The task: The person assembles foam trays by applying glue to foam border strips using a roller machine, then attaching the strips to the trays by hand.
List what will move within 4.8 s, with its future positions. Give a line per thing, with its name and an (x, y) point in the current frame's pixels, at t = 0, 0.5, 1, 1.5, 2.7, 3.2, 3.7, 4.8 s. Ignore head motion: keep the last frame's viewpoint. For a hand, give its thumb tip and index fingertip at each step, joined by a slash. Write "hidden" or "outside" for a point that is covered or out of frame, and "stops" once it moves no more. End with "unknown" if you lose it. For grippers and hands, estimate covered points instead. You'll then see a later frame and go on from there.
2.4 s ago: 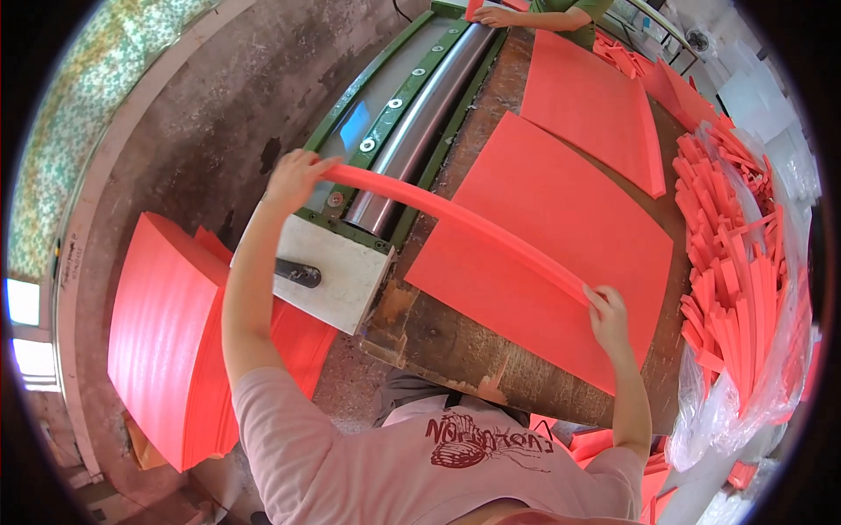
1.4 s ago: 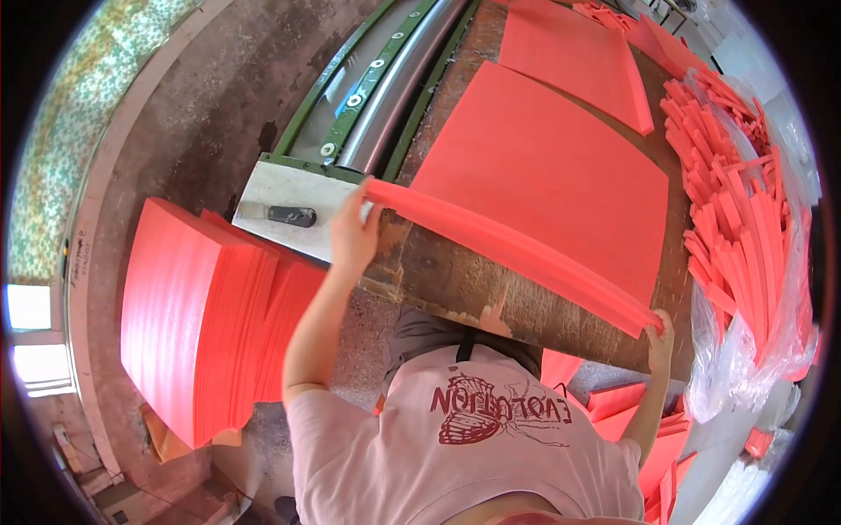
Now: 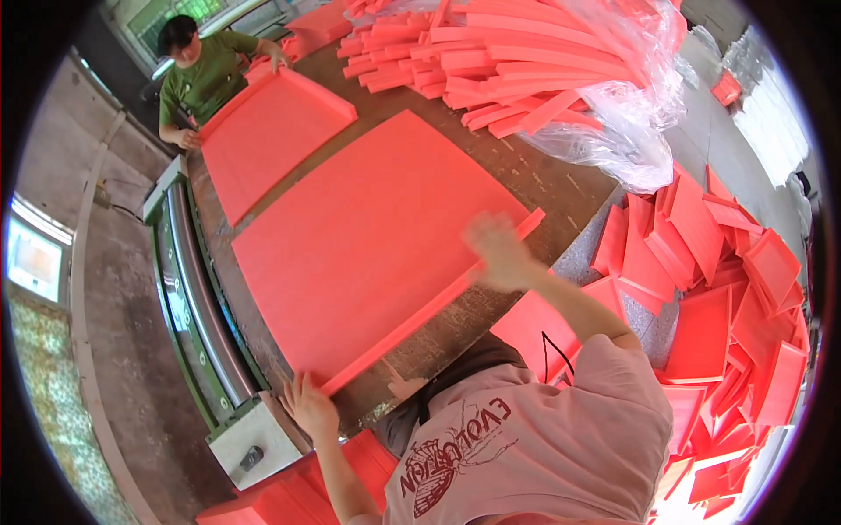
red foam tray sheet: (374, 243) (232, 252) (339, 232) (329, 221) stops
red foam border strip: (440, 302) (225, 369) (242, 298) (252, 281) stops
red foam border strip: hidden hidden (562, 101) (293, 181) (207, 412) (389, 271) (412, 284) (429, 261)
left hand: (313, 387)/(304, 372) (320, 354)/(269, 353) (254, 316)/(256, 314) (236, 368)/(216, 350) (177, 484)/(168, 471) (286, 387)/(266, 377) (321, 364)/(316, 350) (323, 345)/(292, 343)
right hand: (465, 274)/(466, 230) (405, 289)/(400, 243) (524, 100)/(517, 105) (239, 357)/(230, 346) (227, 365)/(217, 367) (470, 198)/(461, 183) (486, 216)/(480, 207) (487, 202)/(486, 167)

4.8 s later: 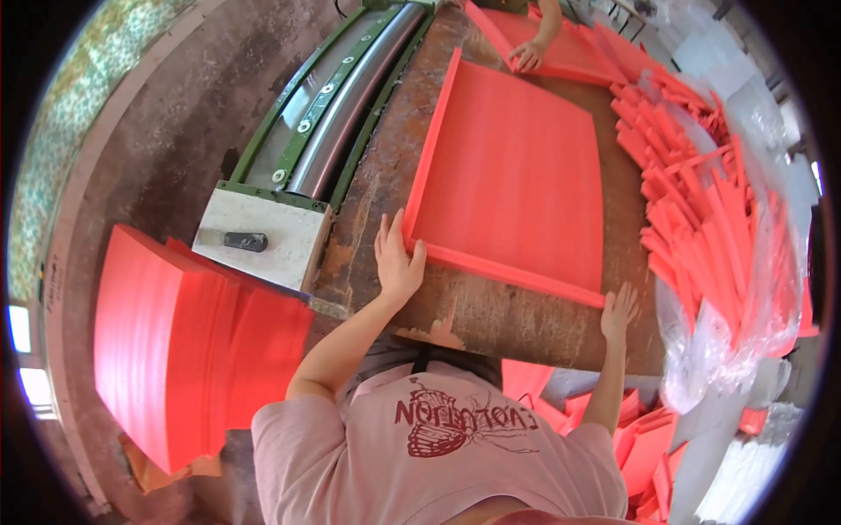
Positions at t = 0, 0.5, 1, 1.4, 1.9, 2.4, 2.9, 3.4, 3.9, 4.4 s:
red foam tray sheet: (516, 177) (519, 184) (484, 50) (504, 185) (489, 186) stops
red foam border strip: (431, 142) (435, 163) (699, 176) (624, 197) (588, 200) stops
red foam border strip: (513, 276) (509, 295) hidden (523, 61) (504, 83) stops
red foam border strip: hidden hidden hidden (666, 280) (556, 160) (399, 174) (184, 107) (283, 105) (480, 296) (480, 297)
left hand: (417, 242)/(399, 212) (395, 302)/(378, 271) (375, 162)/(351, 140) (410, 192)/(396, 172) (391, 186)/(365, 131) (288, 162)/(312, 144) (77, 121)/(81, 89) (166, 72)/(171, 40) (369, 276)/(369, 258) (401, 279)/(402, 252)
right hand: (598, 293)/(621, 276) (429, 198)/(420, 199) unknown

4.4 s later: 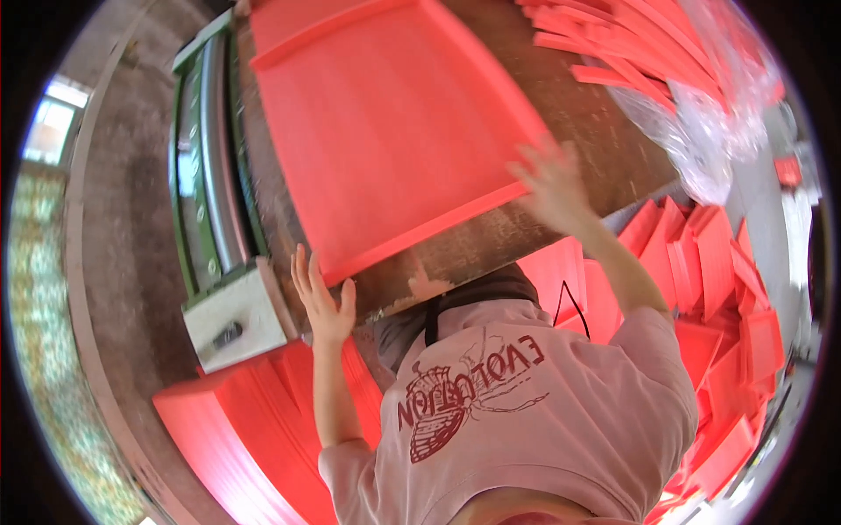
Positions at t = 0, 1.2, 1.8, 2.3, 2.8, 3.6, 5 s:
red foam tray sheet: (388, 131) (388, 131) (629, 124) (742, 414) hidden hidden hidden
red foam border strip: (493, 75) (493, 75) (738, 194) hidden hidden hidden hidden
red foam border strip: (328, 26) (328, 26) outside hidden hidden hidden hidden
red foam border strip: (431, 230) (440, 222) (558, 276) hidden hidden hidden hidden
red foam border strip: hidden hidden hidden (671, 52) (692, 27) (340, 194) (305, 245)
left hand: (349, 271)/(330, 249) (323, 260)/(313, 242) (382, 213)/(390, 192) (166, 387)/(149, 386) (129, 347)/(112, 346) (184, 262)/(187, 219) (209, 336)/(183, 329)
right hand: (512, 202)/(504, 167) (522, 166)/(549, 138) (683, 302)/(678, 286) (628, 68)/(656, 57) outside (572, 172)/(573, 145) (520, 146)/(511, 127)

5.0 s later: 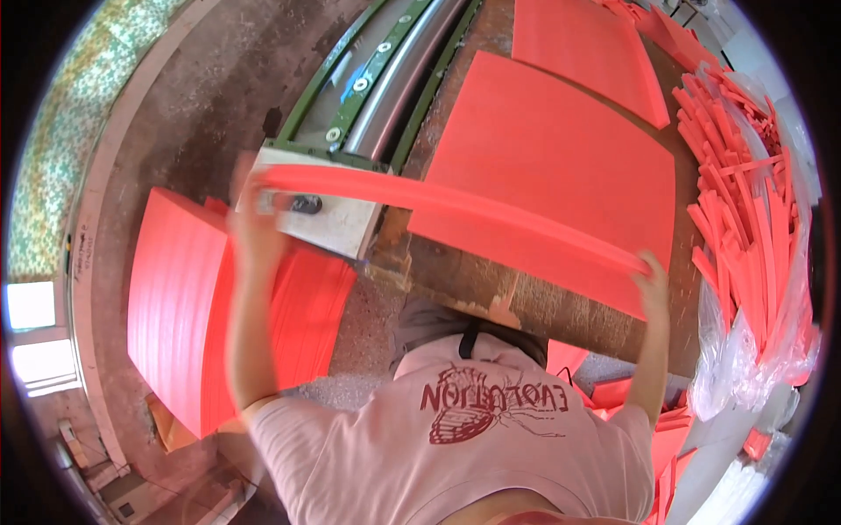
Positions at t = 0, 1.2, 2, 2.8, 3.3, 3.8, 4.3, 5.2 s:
red foam tray sheet: (552, 171) (552, 171) (525, 96) (576, 165) stops
red foam border strip: (460, 206) (559, 283) (410, 140) (492, 125) stops
red foam border strip: hidden hidden (716, 282) (588, 101) (473, 12) (358, 119) (420, 156) (556, 273)
left hand: (284, 192)/(265, 163) (495, 251)/(504, 223) (458, 207)/(449, 173) (423, 157)/(434, 115) (358, 125)/(358, 104) (258, 135)/(271, 119) (275, 155)/(275, 134) (449, 234)/(460, 224)
right hand: (628, 273)/(634, 256) (518, 299)/(541, 251) (673, 245)/(669, 249) (436, 151)/(439, 134) (372, 115)/(375, 102) (462, 129)/(450, 118) (552, 198)/(556, 180) (628, 310)/(636, 299)

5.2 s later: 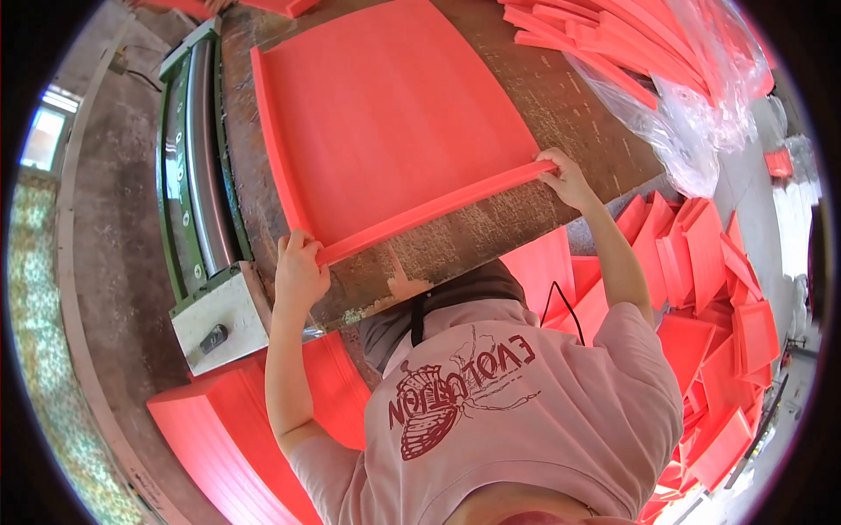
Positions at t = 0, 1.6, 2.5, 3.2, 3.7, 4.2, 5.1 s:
red foam tray sheet: (388, 125) (213, 24) (378, 119) stops
red foam border strip: (440, 206) hidden (328, 19) stops
red foam border strip: hidden hidden (482, 50) (263, 192) (103, 282) (195, 221) (414, 224)
left hand: (320, 262)/(320, 247) (310, 189)/(271, 174) (316, 168)/(294, 133) (192, 259)/(193, 236) (44, 340)/(29, 327) (109, 291)/(90, 273) (310, 274)/(303, 264)

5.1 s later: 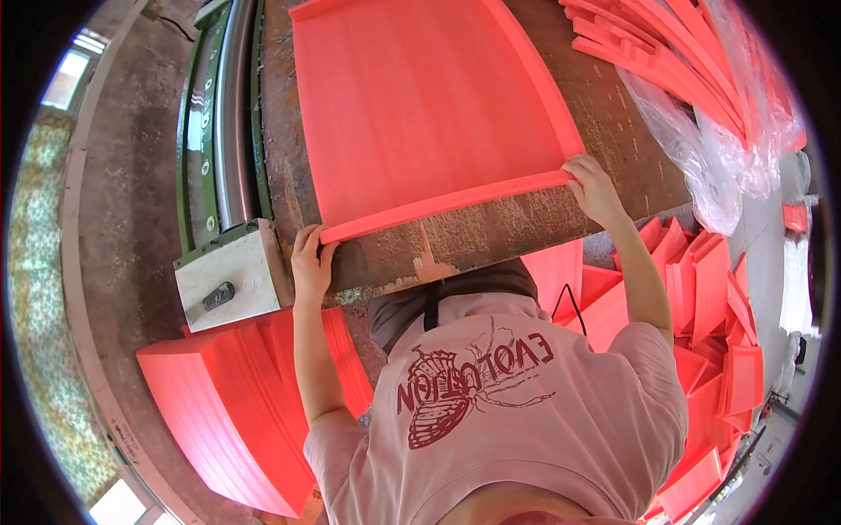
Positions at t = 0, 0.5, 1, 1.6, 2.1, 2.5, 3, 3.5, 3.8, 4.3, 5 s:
red foam tray sheet: (427, 105) (427, 105) (427, 105) (433, 91) (596, 135) (727, 415) (727, 415) hidden hidden hidden hidden
red foam border strip: (541, 76) (541, 76) (541, 76) (526, 65) (718, 162) hidden hidden hidden hidden hidden hidden
red foam border strip: (335, 3) (335, 3) (335, 3) outside outside hidden hidden hidden hidden hidden hidden
red foam border strip: (447, 203) (492, 194) (478, 199) (459, 198) (570, 288) hidden hidden hidden hidden hidden hidden
red foam tray sheet: hidden hidden hidden hidden hidden hidden hidden (157, 122) (417, 106) (443, 91) (443, 91)
red foam border strip: hidden hidden hidden hidden hidden (692, 101) (682, 117) hidden hidden (318, 169) (188, 207)
left hand: (329, 238)/(323, 227) (371, 209)/(363, 194) (344, 212)/(343, 203) (301, 215)/(302, 200) (416, 188)/(420, 176) (249, 211)/(238, 189) (135, 284)/(115, 279) (232, 163)/(228, 147) (522, 185)/(531, 169) (153, 213)/(138, 199) (143, 284)/(143, 266)
right hand: (568, 183)/(564, 166) (441, 231)/(445, 169) (555, 186)/(574, 169) (558, 149)/(574, 131) (688, 288)/(683, 272) (659, 289)/(664, 284) (642, 102)/(645, 92) (695, 24)/(711, 10) (677, 72)/(732, 88) (553, 164)/(549, 143) (346, 135)/(318, 139)

